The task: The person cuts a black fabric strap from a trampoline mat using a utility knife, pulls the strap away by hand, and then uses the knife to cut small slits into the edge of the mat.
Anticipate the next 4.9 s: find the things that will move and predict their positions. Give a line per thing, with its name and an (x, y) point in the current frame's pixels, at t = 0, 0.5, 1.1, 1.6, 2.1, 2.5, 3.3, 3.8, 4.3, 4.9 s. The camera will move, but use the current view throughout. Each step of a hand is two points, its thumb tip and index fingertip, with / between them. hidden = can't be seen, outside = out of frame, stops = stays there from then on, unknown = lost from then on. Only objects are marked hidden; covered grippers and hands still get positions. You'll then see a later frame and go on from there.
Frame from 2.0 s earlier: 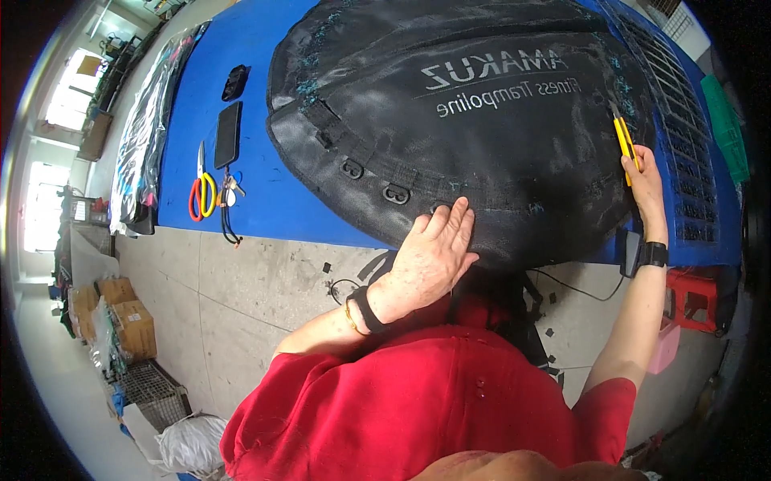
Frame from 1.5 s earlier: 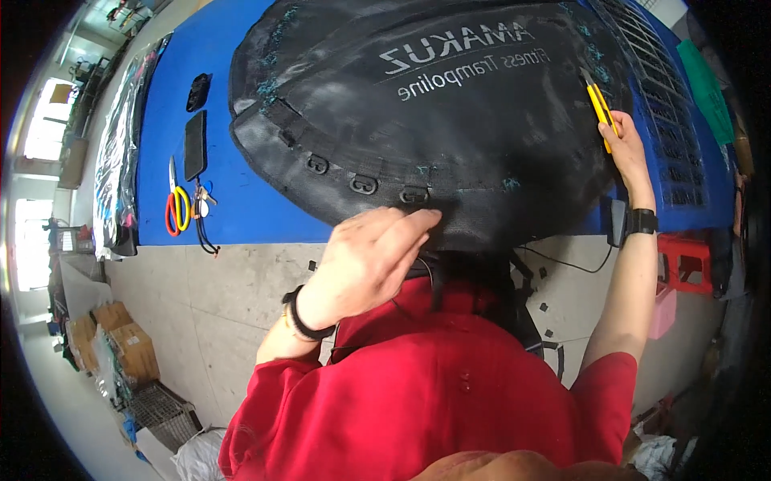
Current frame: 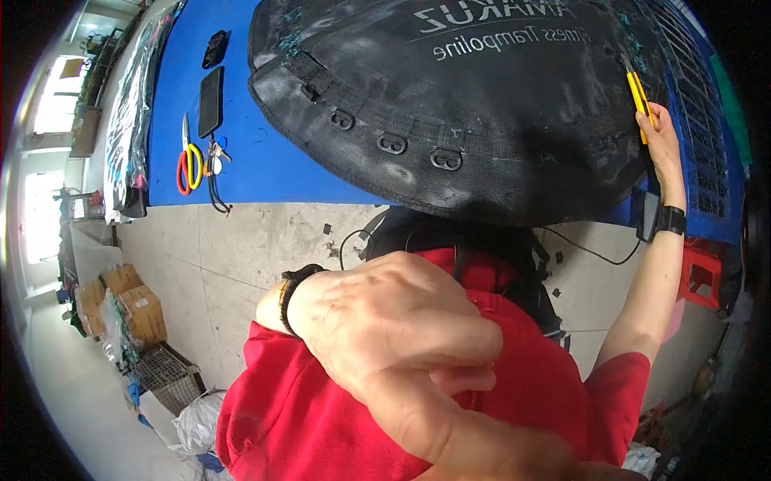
yellow utility knife: (638, 96) (635, 96) (643, 106) (542, 136) (566, 143) (606, 166) (507, 171) (487, 158) (485, 161) (495, 168)
left hand: (497, 393)/(522, 467) (442, 211)/(447, 191) (438, 199)/(441, 158) (428, 197)/(433, 158) (427, 197)/(432, 157) (437, 199)/(441, 160) (446, 198)/(451, 164) stops
right hand: (635, 111)/(640, 104) (635, 112)/(640, 106) (639, 120)/(644, 111) (554, 172)/(565, 135) (577, 176)/(580, 147) (608, 190)/(619, 154) (522, 191)/(515, 159) (502, 173)/(495, 143) (501, 177)/(492, 146) (514, 186)/(505, 154)

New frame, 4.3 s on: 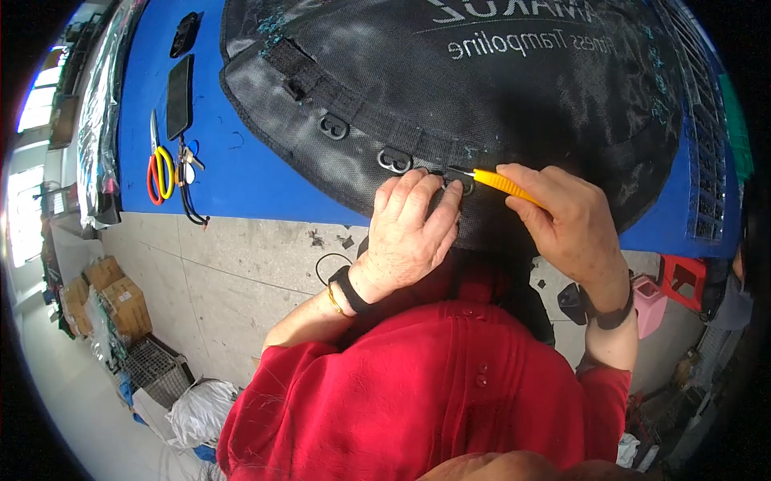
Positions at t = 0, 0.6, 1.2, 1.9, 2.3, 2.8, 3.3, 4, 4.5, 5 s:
yellow utility knife: (499, 184) (509, 193) (531, 209) (594, 172) (608, 165) (608, 165) (622, 166) (532, 179) (501, 170) (505, 169)
left hand: (450, 218)/(461, 185) (450, 214)/(458, 184) (440, 208)/(445, 179) (455, 211)/(460, 170) (509, 221)/(510, 164) (542, 233)/(556, 174) (541, 236)/(554, 182) (461, 215)/(464, 183) stops
right hand: (514, 203)/(509, 169) (526, 213)/(522, 180) (536, 226)/(541, 199) (593, 194)/(592, 170) (615, 181)/(601, 161) (615, 181)/(601, 161) (627, 182)/(617, 162) (546, 189)/(546, 169) (505, 182)/(511, 160) (509, 180)/(517, 163)

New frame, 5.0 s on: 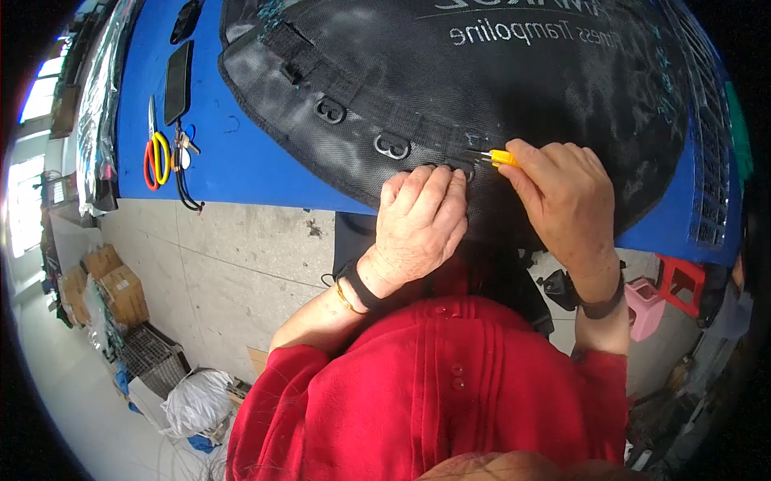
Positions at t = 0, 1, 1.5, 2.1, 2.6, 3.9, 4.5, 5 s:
right hand: (508, 169)/(517, 152) (512, 177)/(507, 144) (515, 180)/(509, 149) (516, 186)/(512, 157) (512, 179)/(510, 150) stops

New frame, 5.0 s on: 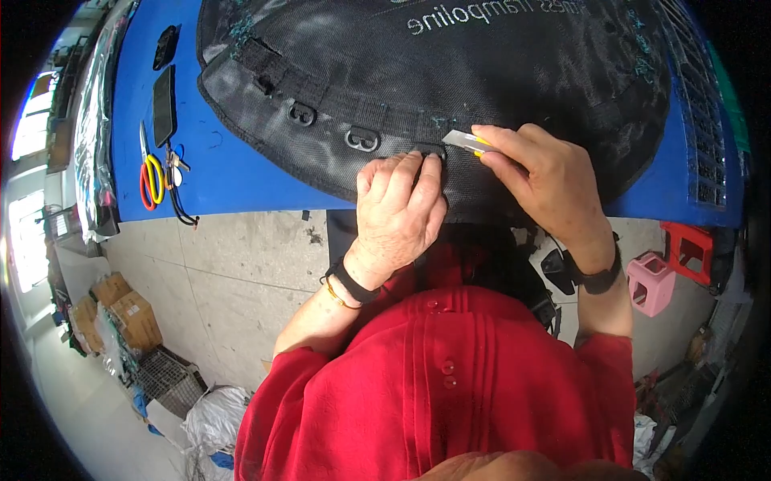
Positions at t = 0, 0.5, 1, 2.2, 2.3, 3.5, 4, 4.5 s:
yellow utility knife: (481, 146) (481, 147) (484, 152) (528, 129) (526, 129) (448, 136) (449, 138) (483, 148)
left hand: (431, 191)/(438, 156) (432, 188)/(439, 155) (435, 192)/(437, 160) (405, 171)/(355, 127) (402, 170)/(354, 126) (417, 184)/(416, 148) (416, 180)/(416, 147) (415, 174)/(413, 144)
right hand: (489, 159)/(485, 131) (489, 160)/(485, 134) (494, 165)/(489, 139) (531, 140)/(531, 115) (529, 141)/(529, 117) (462, 148)/(448, 123) (473, 151)/(453, 128) (491, 161)/(489, 138)

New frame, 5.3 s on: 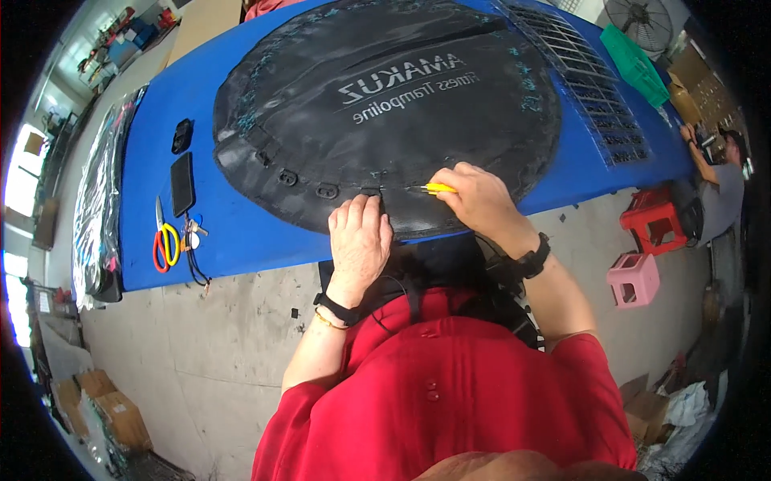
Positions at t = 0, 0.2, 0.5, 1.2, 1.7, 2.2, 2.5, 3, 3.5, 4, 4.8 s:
yellow utility knife: (440, 189) (439, 189) (437, 191) (408, 192) (395, 194) (395, 194) (394, 195) (394, 194) (401, 196) (407, 195) (394, 194)
left hand: (385, 219)/(376, 196) (383, 218)/(375, 194) (382, 219)/(372, 195) (388, 232)/(381, 203) stops
right hand: (441, 191)/(441, 186) (441, 194)/(440, 186) (440, 195)/(441, 187) (420, 197)/(409, 182) (411, 200)/(394, 184) (413, 200)/(396, 182) (412, 200)/(396, 183) (409, 201)/(395, 184) (416, 201)/(405, 185) (424, 201)/(411, 184) (411, 200)/(398, 184)

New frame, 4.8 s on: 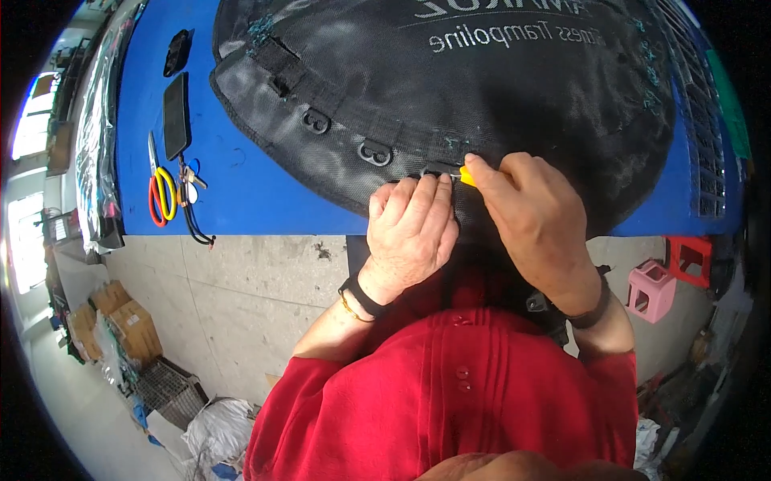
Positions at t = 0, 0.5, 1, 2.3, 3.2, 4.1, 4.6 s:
yellow utility knife: (469, 176) (461, 174) (471, 177) (464, 174) (465, 175) (474, 178) (486, 180)
right hand: (490, 191)/(478, 163) (480, 190)/(470, 161) (493, 192)/(482, 164) (484, 189)/(472, 161) (482, 190)/(475, 164) (494, 192)/(487, 168) (505, 194)/(499, 169)

